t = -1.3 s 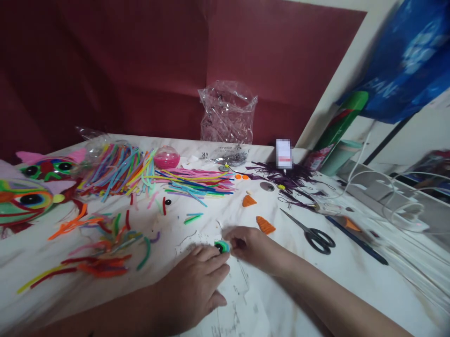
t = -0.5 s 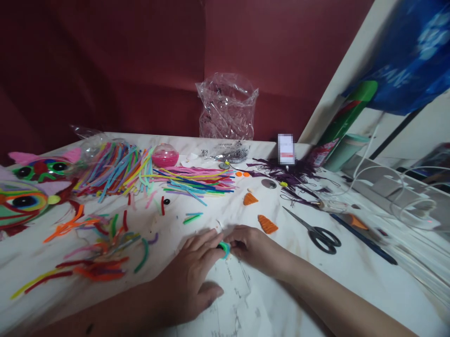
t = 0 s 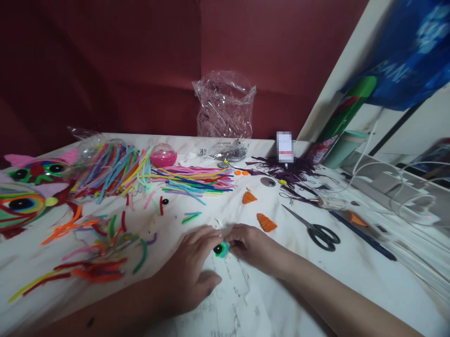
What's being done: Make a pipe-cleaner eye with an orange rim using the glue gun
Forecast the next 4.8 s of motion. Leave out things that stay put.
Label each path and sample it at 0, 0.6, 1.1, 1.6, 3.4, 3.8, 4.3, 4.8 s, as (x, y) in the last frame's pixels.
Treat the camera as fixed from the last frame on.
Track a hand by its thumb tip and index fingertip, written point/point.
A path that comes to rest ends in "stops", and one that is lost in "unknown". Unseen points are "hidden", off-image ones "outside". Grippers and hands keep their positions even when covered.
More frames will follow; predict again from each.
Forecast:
short cream pipe-cleaner piece: hidden hidden hidden hidden (237, 223) (179, 233) (202, 231) (226, 229)
left hand: (208, 274)/(222, 243) (200, 248)/(207, 248) (213, 280)/(215, 288) (201, 257)/(205, 267) (65, 245)/(80, 237) (134, 204)/(136, 207) (144, 190)/(147, 197) (203, 249)/(206, 252)
right hand: (236, 249)/(224, 253) (235, 249)/(228, 256) (236, 249)/(230, 256) (233, 251)/(227, 250) (228, 225)/(232, 228) (177, 238)/(176, 231) (182, 219)/(191, 225) (224, 237)/(237, 245)

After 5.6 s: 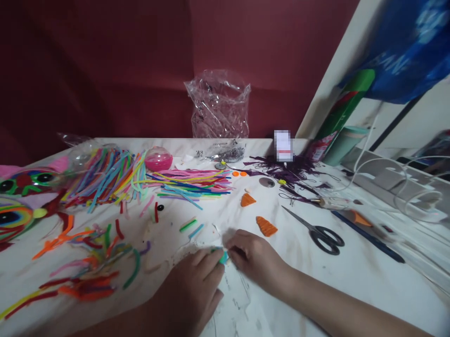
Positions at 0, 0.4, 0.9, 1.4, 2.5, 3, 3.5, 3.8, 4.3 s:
short cream pipe-cleaner piece: hidden hidden (224, 247) (218, 258) (218, 248) (220, 247) (226, 248) (225, 247) (219, 246)
left hand: (214, 285)/(228, 274) (220, 288)/(232, 277) (214, 260)/(216, 261) (212, 256)/(209, 270) (208, 257)/(209, 272) (208, 258)/(211, 273) (198, 242)/(201, 243) (198, 243)/(201, 243) (201, 253)/(204, 257)
right hand: (235, 250)/(228, 255) (234, 248)/(234, 256) (232, 247)/(232, 257) (218, 266)/(235, 279) (235, 254)/(226, 259) (233, 259)/(224, 256) (236, 259)/(223, 245) (231, 260)/(223, 248) (231, 251)/(224, 246)

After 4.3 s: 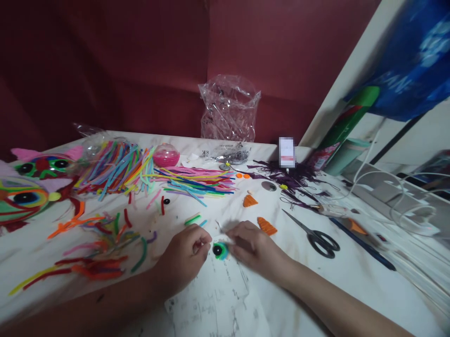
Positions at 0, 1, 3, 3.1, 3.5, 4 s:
short cream pipe-cleaner piece: (222, 240) (222, 241) (229, 249) stops
right hand: (233, 245)/(226, 240) (237, 248)/(229, 250) (375, 222)/(375, 224) (370, 216)/(362, 219) (247, 241)/(238, 247) (229, 250)/(219, 248)

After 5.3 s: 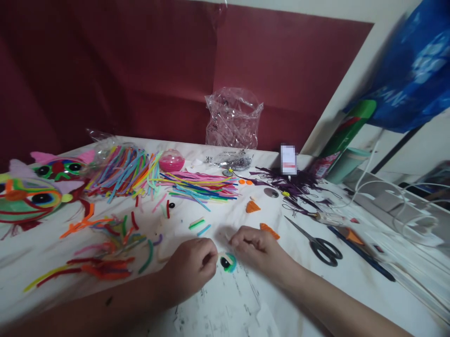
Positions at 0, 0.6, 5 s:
left hand: (211, 258)/(211, 266) (212, 249)/(212, 260) outside/(153, 314)
right hand: (233, 243)/(234, 253) (245, 254)/(252, 262) (244, 248)/(239, 247)

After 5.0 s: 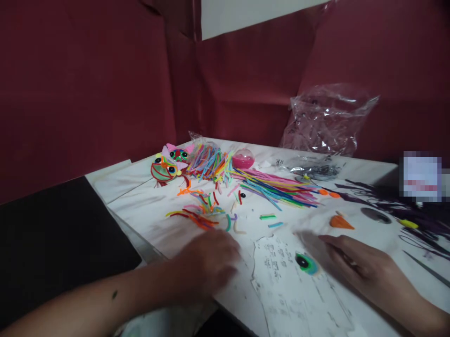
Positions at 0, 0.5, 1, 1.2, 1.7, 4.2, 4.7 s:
bunch of colorful pipe-cleaner scraps: (199, 213) (201, 188) (203, 189) stops
left hand: (225, 268)/(233, 259) (222, 202)/(224, 207) (246, 211)/(242, 217) (247, 214)/(244, 220) (251, 205)/(249, 209) unknown

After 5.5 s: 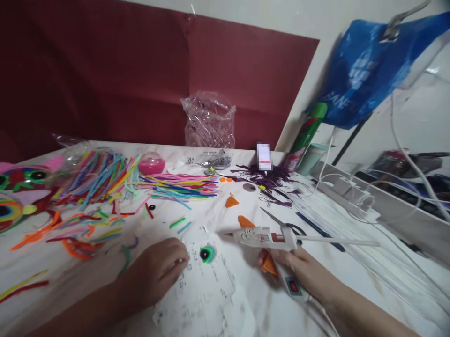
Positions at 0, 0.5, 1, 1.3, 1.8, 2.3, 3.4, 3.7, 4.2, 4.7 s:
white glue gun with orange trigger: (264, 240) (253, 244) (256, 246) (258, 246) (256, 247) (255, 248) (256, 254) stops
left hand: (183, 260)/(186, 268) (199, 272)/(208, 271) (199, 272)/(210, 270) (201, 272)/(212, 268) (205, 291)/(218, 282) (207, 302)/(218, 286) (211, 296)/(210, 309) (213, 300)/(214, 297) (214, 310)/(214, 292) (213, 303)/(208, 301)
right hand: (269, 247)/(261, 263) (251, 249)/(246, 264) (253, 250)/(248, 266) (254, 250)/(251, 268) (253, 251)/(249, 266) (251, 251)/(247, 267) (248, 258)/(255, 273) (248, 259)/(259, 276) stops

